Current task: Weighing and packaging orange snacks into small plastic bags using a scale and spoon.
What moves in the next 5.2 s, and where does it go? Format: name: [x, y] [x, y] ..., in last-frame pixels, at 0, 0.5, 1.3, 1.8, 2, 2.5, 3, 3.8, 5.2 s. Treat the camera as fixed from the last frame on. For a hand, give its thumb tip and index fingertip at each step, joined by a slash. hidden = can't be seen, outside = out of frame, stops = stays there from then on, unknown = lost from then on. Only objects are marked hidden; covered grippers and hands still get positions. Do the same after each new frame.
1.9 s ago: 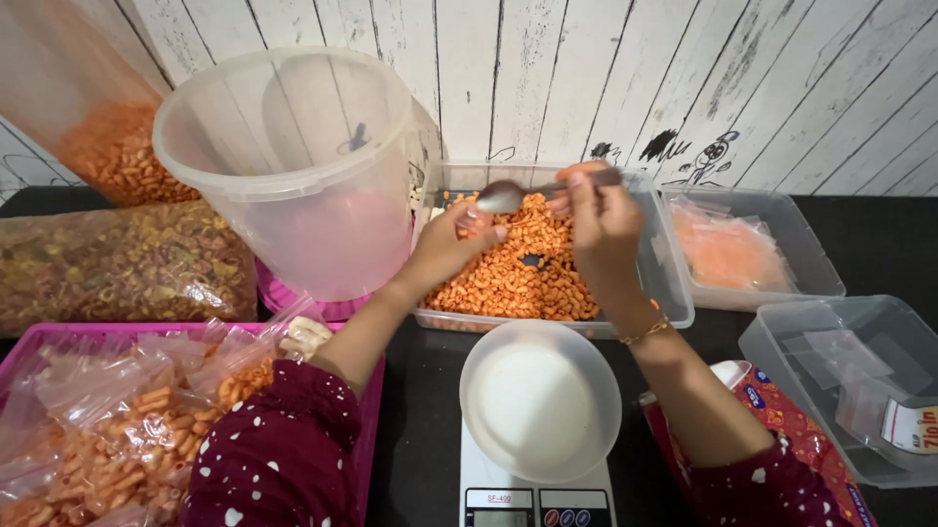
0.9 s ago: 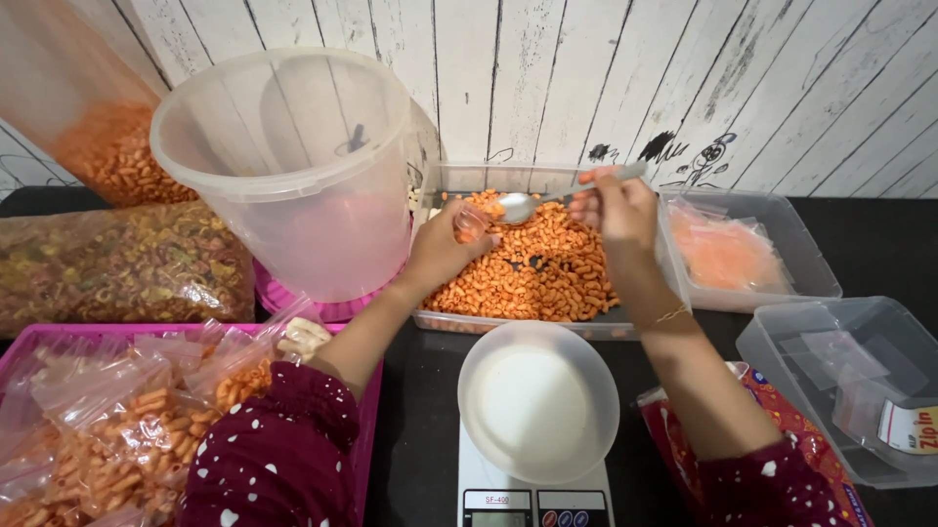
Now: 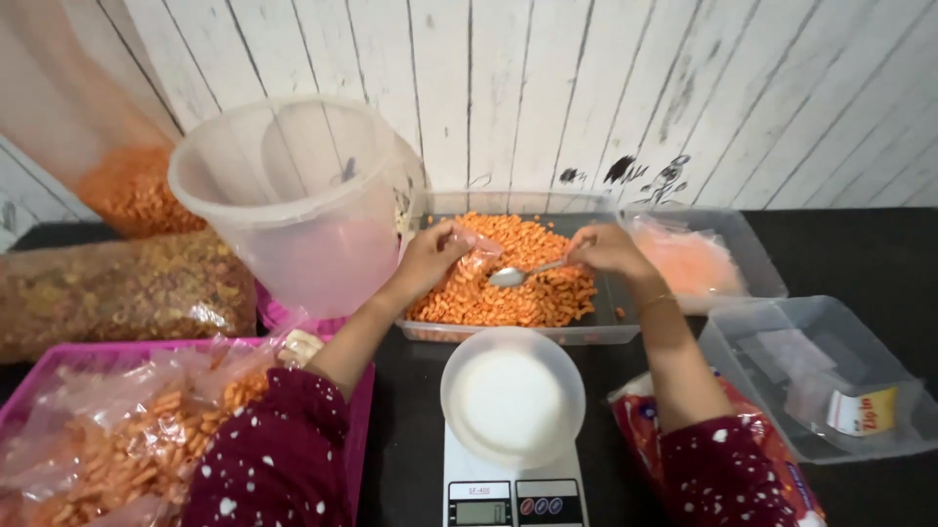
metal spoon: [539, 268] [540, 277] [542, 292] stops
small clear zip bag: [472, 256] [500, 294] [520, 364] [520, 362] [507, 363] [482, 358] [442, 329] [207, 504] hidden
left hand: [472, 252]/[472, 246] [496, 275]/[495, 271] [458, 304]/[452, 313] [463, 317]/[456, 319] [483, 339]/[482, 311] [474, 337]/[474, 335] [373, 258]/[397, 276] [120, 350]/[177, 336] [540, 250]/[529, 268]
right hand: [569, 260]/[570, 255] [516, 295]/[514, 274] [547, 319]/[546, 310] [539, 336]/[543, 324] [526, 340]/[529, 331] [491, 332]/[492, 324] [470, 311]/[463, 296] [209, 512]/[194, 475] [655, 275]/[683, 259]

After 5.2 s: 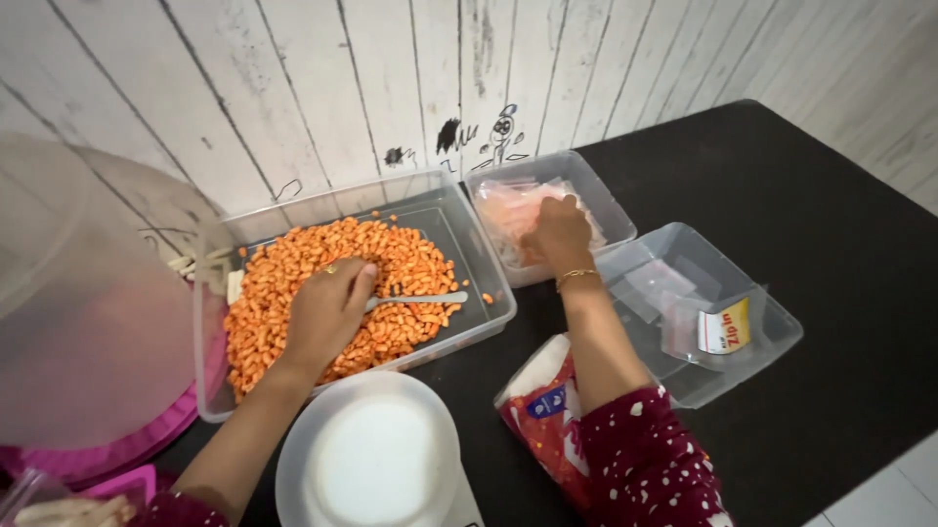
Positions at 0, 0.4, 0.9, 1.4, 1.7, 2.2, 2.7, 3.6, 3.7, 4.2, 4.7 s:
metal spoon: [407, 299] [407, 299] [407, 299] [407, 299] [407, 299] [407, 299] [407, 299] [410, 301] [411, 302] [412, 303] [423, 245]
small clear zip bag: hidden hidden [545, 185] [381, 235] [348, 260] [357, 277] [338, 274] [344, 304] [341, 303] [313, 284] [303, 286]
left hand: [373, 269]/[369, 291] [386, 274]/[377, 294] [387, 283]/[383, 295] [349, 247]/[359, 251] [344, 257]/[348, 263] [346, 268]/[359, 270] [351, 303]/[330, 228] [367, 321]/[334, 280] [361, 316]/[334, 279] [350, 299]/[309, 280] [338, 302]/[303, 285]
right hand: [524, 241]/[546, 217] [559, 218]/[555, 220] [565, 164]/[566, 158] [423, 201]/[423, 192] [358, 266]/[354, 243] [363, 267]/[368, 257] [365, 276]/[351, 271] [348, 315]/[350, 307] [343, 309]/[337, 299] [443, 308]/[452, 296] [431, 205]/[440, 213]

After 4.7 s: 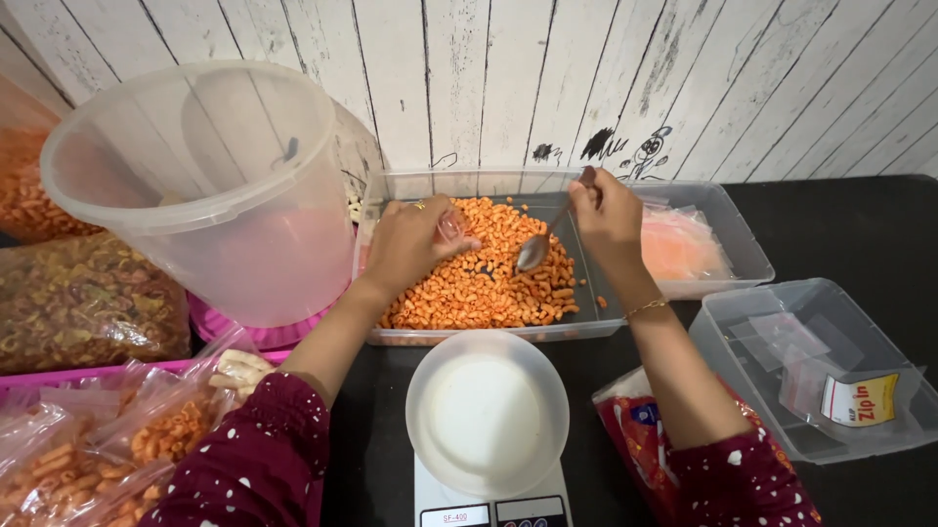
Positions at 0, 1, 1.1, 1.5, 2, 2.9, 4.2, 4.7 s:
metal spoon: [554, 222] [535, 200] [517, 207] [534, 225] [514, 246] [535, 204] [524, 233] [509, 196]
small clear zip bag: [451, 230] [461, 239] [467, 243] [446, 228] [439, 225] [456, 239] [436, 224] [453, 236]
left hand: [477, 251]/[451, 229] [485, 260]/[453, 237] [492, 261]/[459, 234] [482, 248]/[446, 227] [470, 237]/[435, 221] [483, 255]/[453, 234] [469, 229]/[439, 220] [481, 242]/[446, 228]
right hand: [573, 187]/[578, 197] [571, 174]/[564, 177] [549, 184]/[538, 183] [555, 187]/[552, 197] [539, 220]/[538, 227] [579, 175]/[570, 179] [562, 209]/[553, 213] [547, 176]/[534, 178]

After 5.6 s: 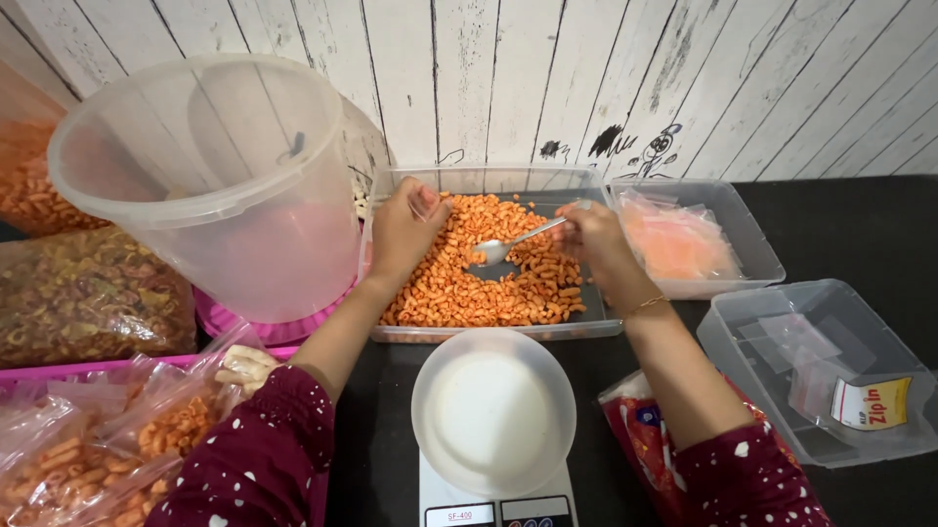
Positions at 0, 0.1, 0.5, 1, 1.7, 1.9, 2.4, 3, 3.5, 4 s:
metal spoon: [531, 233] [541, 218] [523, 185] [541, 236] [515, 319] stops
small clear zip bag: [425, 206] [434, 216] [461, 227] [454, 245] [460, 297] [463, 342] [494, 368] [494, 368] [496, 355] [458, 242]
left hand: [452, 207]/[429, 206] [452, 217]/[439, 212] [482, 235]/[456, 221] [461, 206]/[478, 201] [450, 209]/[499, 189] [386, 258]/[447, 244] [382, 325]/[397, 315] [406, 338]/[413, 329] [416, 341]/[415, 325] [484, 262]/[450, 213]
right hand: [567, 208]/[559, 212] [583, 194]/[571, 200] [566, 164]/[554, 167] [575, 203]/[565, 205] [471, 274]/[470, 248] [494, 326]/[494, 322] [529, 313]/[528, 300] [535, 322]/[533, 317] [517, 333]/[525, 330] [480, 216]/[478, 210]

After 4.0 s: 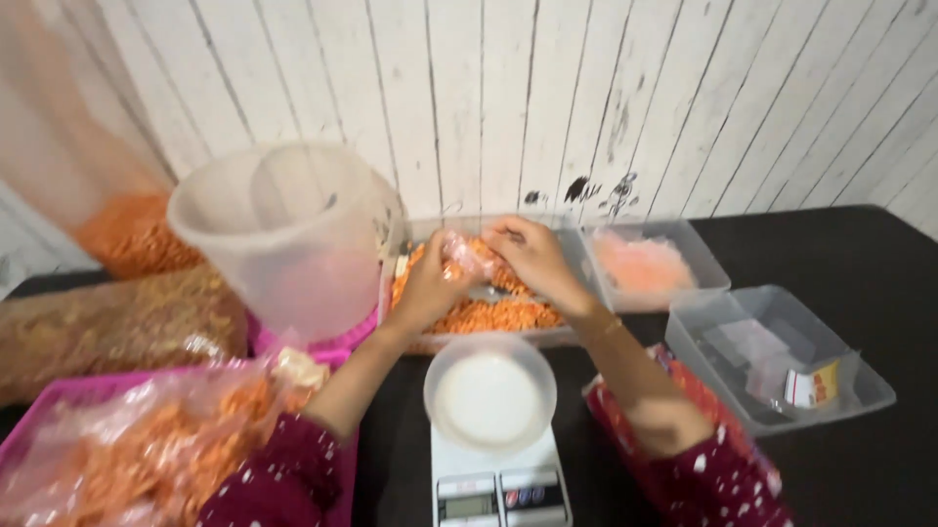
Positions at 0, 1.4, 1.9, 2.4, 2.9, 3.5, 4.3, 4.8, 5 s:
metal spoon: [506, 297] [516, 277] [529, 256] [490, 240] [527, 262] [517, 302] stops
small clear zip bag: [467, 258] [432, 272] [442, 275] [445, 278] [435, 267] [452, 272] [500, 357] stops
left hand: [487, 270]/[461, 239] [458, 281]/[430, 272] [459, 285]/[438, 274] [467, 290]/[441, 273] [470, 272]/[447, 257] [465, 252]/[465, 239] [417, 327]/[417, 322] [435, 343]/[429, 330] [440, 347]/[432, 331]
right hand: [483, 240]/[482, 237] [544, 255]/[539, 261] [568, 235]/[556, 241] [529, 217]/[517, 225] [555, 241]/[546, 244] [550, 267]/[557, 279] [520, 345]/[511, 337] [547, 334]/[539, 319] [546, 338]/[537, 325]

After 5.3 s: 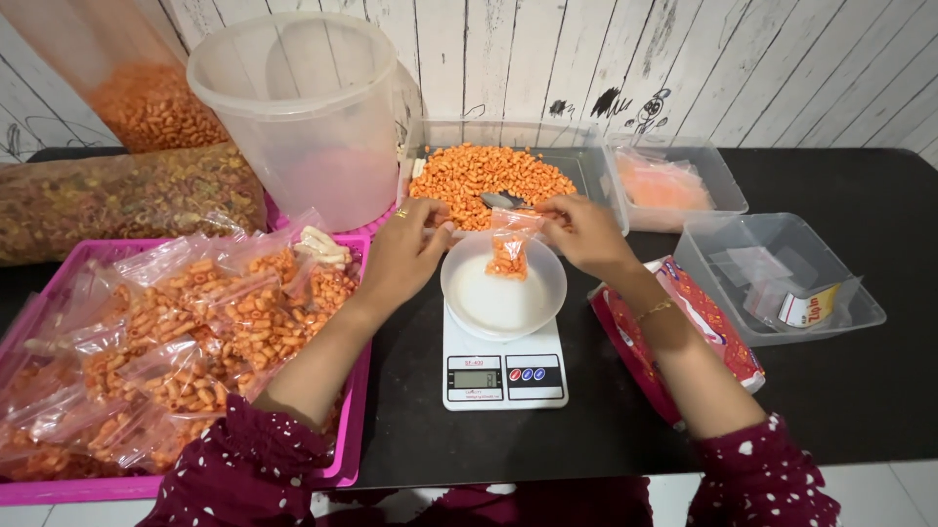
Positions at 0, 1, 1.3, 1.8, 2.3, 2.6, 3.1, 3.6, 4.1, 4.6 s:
small clear zip bag: [510, 246] [480, 241] [343, 286] [271, 291] hidden hidden hidden hidden hidden hidden
white paper tissue: hidden hidden hidden hidden hidden [667, 302] [707, 298] [572, 290] [480, 323] [509, 344]
left hand: [451, 229]/[445, 214] [464, 225]/[459, 203] [190, 157]/[210, 127] [263, 337]/[221, 297] [559, 340]/[566, 309] [561, 337]/[570, 312] [566, 337]/[574, 315] [564, 281]/[614, 235] [455, 279]/[454, 311] [533, 343]/[522, 310]
right hand: [543, 229]/[539, 216] [496, 241]/[499, 236] [352, 245]/[342, 236] [306, 291]/[300, 274] [678, 323]/[683, 333] [674, 322]/[687, 312] [709, 297]/[712, 295] [581, 339]/[589, 313] [521, 386]/[487, 378] [529, 337]/[504, 333]

